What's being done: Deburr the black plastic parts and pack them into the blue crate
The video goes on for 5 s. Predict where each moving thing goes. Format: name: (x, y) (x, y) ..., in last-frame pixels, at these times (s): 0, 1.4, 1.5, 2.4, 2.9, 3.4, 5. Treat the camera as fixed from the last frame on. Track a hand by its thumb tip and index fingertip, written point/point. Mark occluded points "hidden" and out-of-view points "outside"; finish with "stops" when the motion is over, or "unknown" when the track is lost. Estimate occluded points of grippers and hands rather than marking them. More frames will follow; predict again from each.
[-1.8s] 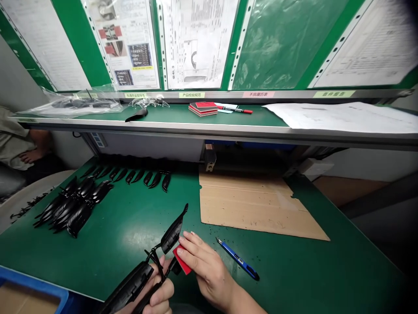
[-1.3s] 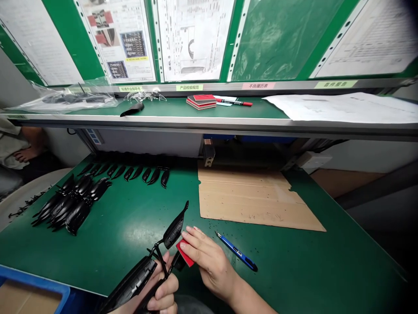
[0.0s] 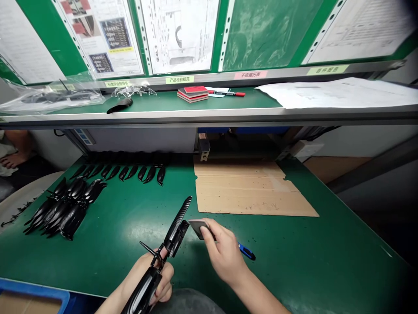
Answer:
red sanding pad: (199, 229) (185, 265) stops
black plastic sprue: (156, 255) (154, 270) (162, 275) (164, 227) (167, 226) (159, 221) hidden
pair of shorter black plastic parts: (178, 230) (173, 242) (181, 249) (185, 211) (181, 230) (189, 242) hidden
pair of longer black plastic parts: (142, 294) (186, 283) (191, 290) (152, 253) (181, 256) (152, 248) hidden
left hand: (167, 247)/(173, 268) (160, 258)/(165, 230) (170, 261)/(171, 226) (159, 213)/(150, 225) (167, 238)/(166, 243) (155, 224)/(150, 236) unknown
right hand: (202, 228)/(194, 225) (202, 235)/(196, 230) (189, 255)/(188, 235) (207, 206)/(202, 208) (179, 241)/(182, 226) (192, 256)/(188, 239) unknown

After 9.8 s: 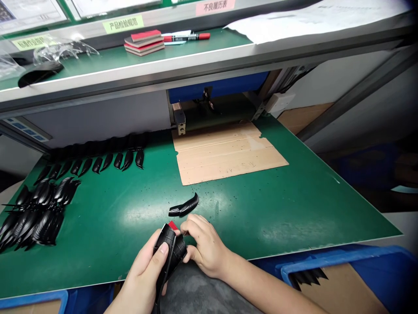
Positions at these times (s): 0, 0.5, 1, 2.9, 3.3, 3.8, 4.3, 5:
blue craft knife: (218, 218) (220, 216) (222, 215) outside (388, 310) (347, 251) (249, 251) (207, 233)
pair of shorter black plastic parts: (184, 207) (184, 207) (184, 207) (184, 207) (187, 209) (192, 212) (191, 223) (149, 240)
pair of longer black plastic parts: (169, 253) (168, 252) (170, 258) (333, 270) (328, 269) (334, 273) stops
left hand: (169, 239)/(172, 229) (169, 242)/(170, 229) (168, 249)/(167, 233) unknown
right hand: (187, 261)/(182, 237) (185, 261)/(186, 253) (178, 261)/(192, 241) (354, 282)/(357, 283) (357, 277)/(358, 280) (326, 242)/(322, 236) (223, 242)/(218, 237) (151, 285)/(168, 239)

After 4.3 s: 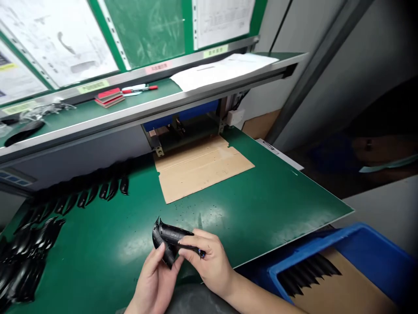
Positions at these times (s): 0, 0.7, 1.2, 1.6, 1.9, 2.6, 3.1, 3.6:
blue craft knife: (202, 254) (168, 241) (179, 238) (174, 237) (171, 237) (164, 237) (176, 232) hidden
pair of shorter black plastic parts: (171, 241) (129, 268) (133, 274) (133, 276) (131, 278) (132, 261) (134, 266) (133, 267)
left hand: (163, 243)/(165, 231) (96, 297)/(98, 263) (107, 291)/(105, 267) (97, 292)/(98, 269) (98, 292)/(97, 272) (104, 269)/(105, 251) (105, 280)/(104, 256) (105, 279)/(103, 257)
right hand: (181, 250)/(179, 247) (105, 306)/(134, 260) (131, 283)/(148, 273) (113, 290)/(131, 270) (114, 284)/(137, 282) (124, 277)/(135, 264) (125, 283)/(146, 259) (125, 284)/(144, 272)

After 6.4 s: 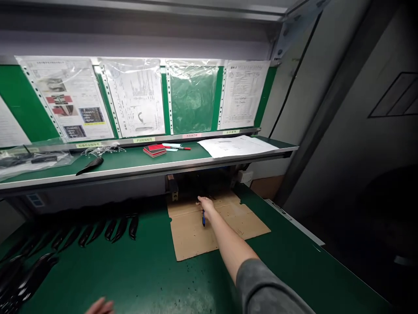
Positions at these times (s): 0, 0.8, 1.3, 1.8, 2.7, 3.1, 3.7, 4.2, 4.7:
red sanding pad: outside outside (158, 279) (152, 292) outside (146, 313) (153, 288) (150, 298) hidden
blue craft knife: (204, 218) (181, 280) (181, 280) (181, 280) (181, 280) (181, 280) (181, 280) (181, 280) hidden
black plastic parts on sprue: hidden (111, 291) outside outside outside outside outside outside outside
left hand: (95, 287)/(83, 273) (122, 278)/(136, 266) (112, 312)/(126, 298) (132, 312)/outside outside (136, 309)/outside (137, 310)/outside (102, 295)/(116, 285) outside/(141, 295)
right hand: (197, 194)/(199, 195) outside/(168, 291) (169, 276)/(161, 267) (161, 299)/(148, 285) outside/(139, 312) (154, 302)/(151, 308) (157, 291)/(150, 293) outside/(143, 304) outside/(146, 309)

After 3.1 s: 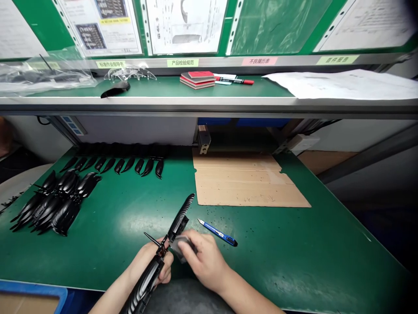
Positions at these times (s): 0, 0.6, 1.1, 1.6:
red sanding pad: (181, 247) (189, 231) (182, 234) hidden
black plastic parts on sprue: (160, 248) (159, 247) (122, 230) (168, 282)
left hand: (168, 236)/(171, 252) (169, 237)/(172, 248) (139, 219)/(150, 215) (165, 255)/(172, 227)
right hand: (186, 238)/(182, 240) (190, 232)/(182, 230) (183, 246)/(174, 234) (180, 259)/(177, 239)

